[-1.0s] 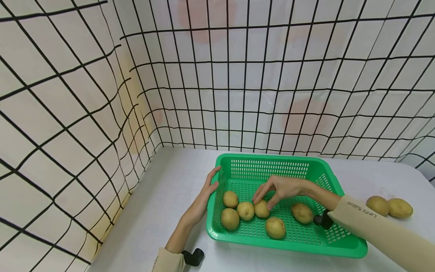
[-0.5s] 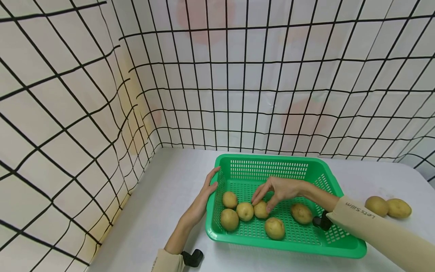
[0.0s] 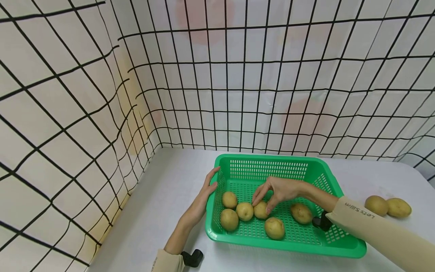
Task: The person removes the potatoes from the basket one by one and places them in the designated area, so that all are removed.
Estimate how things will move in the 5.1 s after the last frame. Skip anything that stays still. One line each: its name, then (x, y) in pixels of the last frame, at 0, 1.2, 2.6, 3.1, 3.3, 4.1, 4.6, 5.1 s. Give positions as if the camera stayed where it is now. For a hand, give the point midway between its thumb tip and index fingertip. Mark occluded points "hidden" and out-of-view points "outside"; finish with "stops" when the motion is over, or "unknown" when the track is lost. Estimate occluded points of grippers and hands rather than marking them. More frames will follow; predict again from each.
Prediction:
oval yellow potato: (262, 209) (259, 197) (283, 181) (294, 177) (300, 175) (332, 176) (354, 180) (374, 190)
right hand: (262, 208) (261, 196) (286, 180) (298, 175) (304, 175) (335, 175) (358, 176) (378, 186)

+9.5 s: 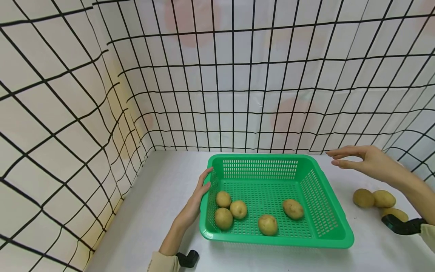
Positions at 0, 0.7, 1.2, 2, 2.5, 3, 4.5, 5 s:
round pale yellow potato: (239, 209) (239, 209) (239, 209) (239, 209) (239, 209) (239, 209) (240, 198) (242, 191)
right hand: (332, 158) (296, 157) (270, 162) (245, 179) (242, 193) (241, 202) (241, 196) (243, 189)

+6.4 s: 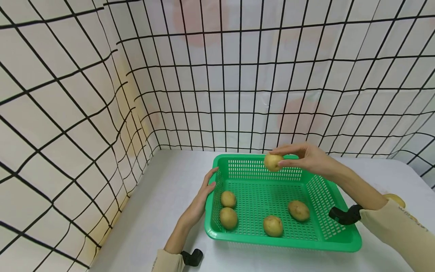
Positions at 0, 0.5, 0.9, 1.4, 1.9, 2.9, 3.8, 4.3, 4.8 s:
round pale yellow potato: (274, 162) (294, 163) (313, 164) (342, 177) (356, 189) (357, 207) (352, 206) stops
right hand: (278, 160) (299, 160) (318, 161) (347, 173) (363, 186) (362, 202) (354, 204) stops

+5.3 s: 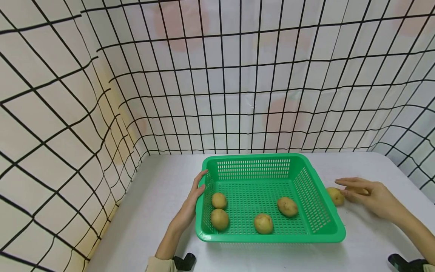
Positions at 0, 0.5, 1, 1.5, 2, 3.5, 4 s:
right hand: (342, 186) (335, 172) (321, 162) (302, 157) (269, 162) (227, 181) (224, 189)

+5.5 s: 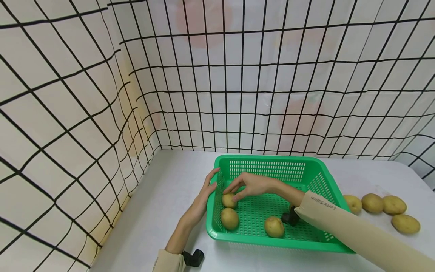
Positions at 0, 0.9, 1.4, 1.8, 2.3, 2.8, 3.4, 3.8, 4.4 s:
small round potato: (229, 199) (229, 200) (230, 200) (233, 199) (240, 189) (253, 172) (279, 163) (302, 163) (332, 172)
right hand: (231, 197) (230, 197) (230, 199) (232, 198) (240, 188) (255, 171) (280, 162) (306, 161) (336, 168)

